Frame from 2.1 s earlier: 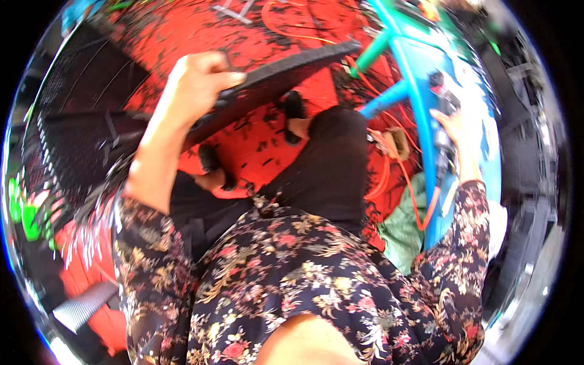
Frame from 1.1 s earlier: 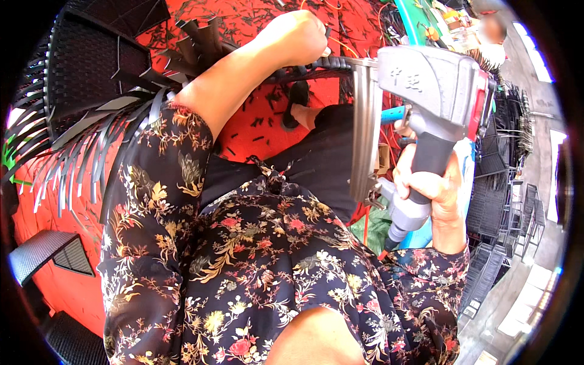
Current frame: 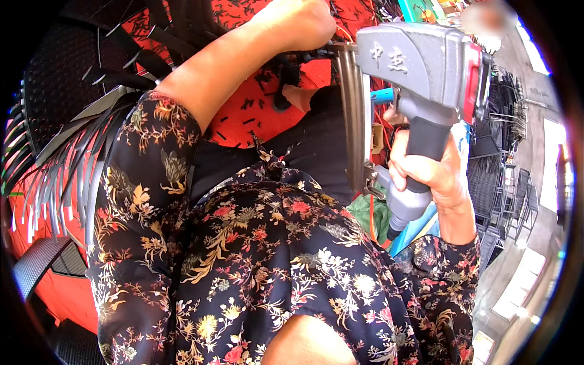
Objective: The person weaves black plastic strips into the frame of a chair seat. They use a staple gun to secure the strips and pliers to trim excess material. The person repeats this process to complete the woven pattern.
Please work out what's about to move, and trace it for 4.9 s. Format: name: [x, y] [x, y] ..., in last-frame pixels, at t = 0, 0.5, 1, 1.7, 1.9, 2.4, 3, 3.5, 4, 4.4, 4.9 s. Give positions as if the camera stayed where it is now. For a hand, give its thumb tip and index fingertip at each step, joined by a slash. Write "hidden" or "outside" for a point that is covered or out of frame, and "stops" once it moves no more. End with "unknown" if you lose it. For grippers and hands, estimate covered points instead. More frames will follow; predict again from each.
black woven chair seat panel: [297, 57] [315, 48] [301, 37] [286, 28] [292, 25] [305, 29] [287, 25] [281, 19] [289, 13] [346, 35] [354, 41]
grey pneumatic staple gun: [420, 114] [472, 120] [459, 119] stops
yellow-handled cutting pliers: hidden hidden hidden [493, 185] hidden [430, 26] [448, 220] [481, 223] stops
short black plastic strip offcut: hidden hidden outside outside outside outside [326, 25] hidden hidden hidden hidden
black plastic weaving strip: hidden hidden hidden hidden hidden hidden hidden hidden outside [390, 7] [405, 13]
left hand: [317, 39]/[303, 37] [326, 28]/[299, 21] outside outside outside [324, 6]/[323, 3] [358, 7]/[333, 26] outside unknown
right hand: [406, 163]/[400, 154] [468, 125]/[468, 106] [455, 126]/[460, 127] [460, 183]/[471, 172] [419, 101]/[439, 64] [388, 47]/[398, 17] [442, 210]/[444, 214] [440, 165]/[447, 154] [337, 4]/outside [370, 3]/[365, 23] [393, 7]/[376, 26]

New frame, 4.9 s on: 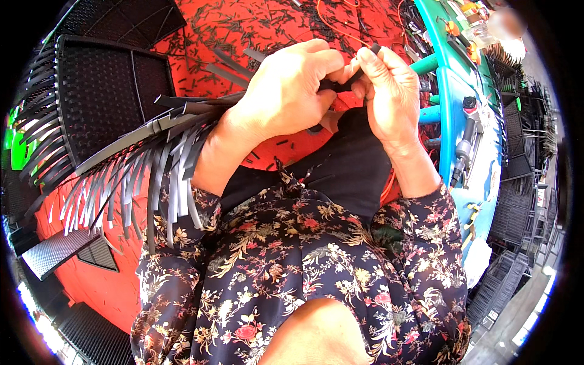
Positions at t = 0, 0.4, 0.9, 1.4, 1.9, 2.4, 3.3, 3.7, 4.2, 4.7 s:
black woven chair seat panel: [336, 86] [340, 88] [350, 86] [350, 77] [337, 76] [331, 72] [339, 73] [345, 89] [354, 91] [353, 92]
black plastic weaving strip: [374, 49] [385, 57] [329, 42] [320, 55] [308, 53] [296, 48] [322, 44] [316, 61] [317, 64] [330, 64]
left hand: [327, 87]/[329, 77] [324, 90]/[325, 77] [325, 96]/[326, 78] [317, 88]/[340, 71] [311, 81]/[331, 65] [304, 78]/[329, 63] [312, 78]/[332, 62] [307, 94]/[336, 81] [309, 93]/[341, 83] [314, 97]/[342, 83]
right hand: [361, 48]/[352, 68] [373, 54]/[374, 84] [311, 10]/[326, 26] [295, 40]/[306, 41] [324, 62]/[305, 59] [305, 52]/[299, 51] [325, 66]/[315, 69] [335, 79]/[314, 84] [345, 78]/[326, 76] [340, 63]/[349, 51]

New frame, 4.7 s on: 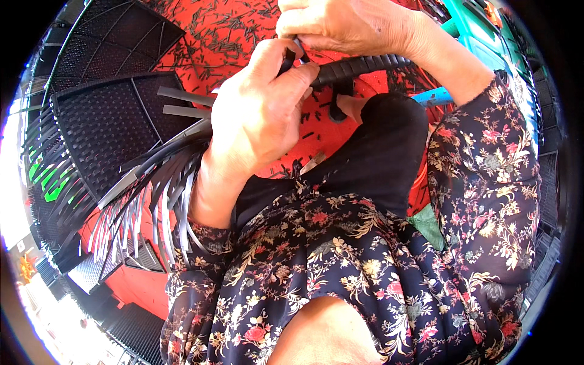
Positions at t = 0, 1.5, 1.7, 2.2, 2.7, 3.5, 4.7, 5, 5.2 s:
black woven chair seat panel: [328, 73] [319, 73] [314, 72] [314, 72] [310, 70] [315, 71] [300, 54] stops
black plastic weaving strip: [294, 53] [291, 58] [287, 54] [294, 49] [295, 42] [299, 44] [284, 25] [283, 49] [291, 54]
left hand: [292, 90]/[311, 67] [287, 84]/[307, 66] [285, 79]/[303, 65] [284, 77]/[305, 65] [286, 75]/[303, 62] [293, 83]/[306, 67] [293, 42]/[307, 23] [289, 62]/[303, 44] [287, 60]/[304, 37]
right hand: [305, 48]/[309, 32] [286, 60]/[275, 60] [286, 64]/[273, 61] [287, 67]/[272, 64] [290, 66]/[272, 69] [286, 75]/[268, 76] [315, 61]/[297, 28] [306, 70]/[308, 67] [324, 78]/[328, 74]

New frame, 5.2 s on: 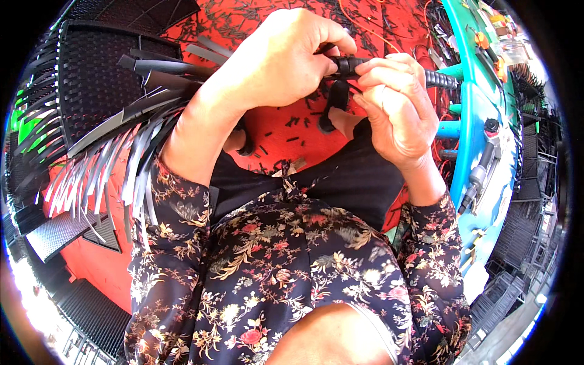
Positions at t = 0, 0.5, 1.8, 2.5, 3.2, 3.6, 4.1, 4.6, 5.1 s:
black woven chair seat panel: [341, 68] [347, 81] [343, 66] [345, 72] [348, 105] [359, 104] [344, 82] [321, 75] [315, 76]
black plastic weaving strip: [336, 60] [352, 64] [331, 27] [338, 35] [335, 77] hidden hidden hidden hidden
left hand: [327, 63]/[350, 50] [329, 55]/[344, 41] [327, 66]/[335, 51] [336, 76]/[338, 61] [336, 115]/[345, 97] [345, 117]/[346, 104] [305, 67]/[311, 52] [279, 55]/[283, 44] [280, 49]/[282, 38]
right hand: [357, 93]/[367, 92] [361, 56]/[364, 53] [353, 74]/[347, 52] [359, 85]/[368, 62] [359, 104]/[367, 102] [380, 99]/[391, 85] [462, 226]/[467, 223] [457, 269]/[455, 265] [458, 240]/[462, 236]

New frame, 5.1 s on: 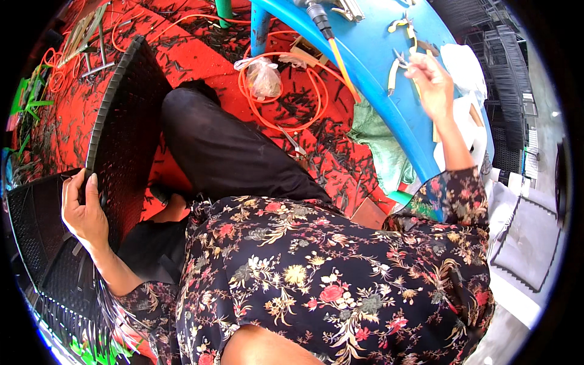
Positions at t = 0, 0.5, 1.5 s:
black woven chair seat panel: [123, 146] [109, 155] [95, 195]
small metal hand tool: [296, 145] [304, 158] [310, 163]
left hand: [88, 175]/[84, 168] [67, 238]/[59, 223] [87, 259]/[68, 244]
right hand: [409, 67]/[408, 59] [305, 171]/[310, 167] [317, 182]/[318, 179]

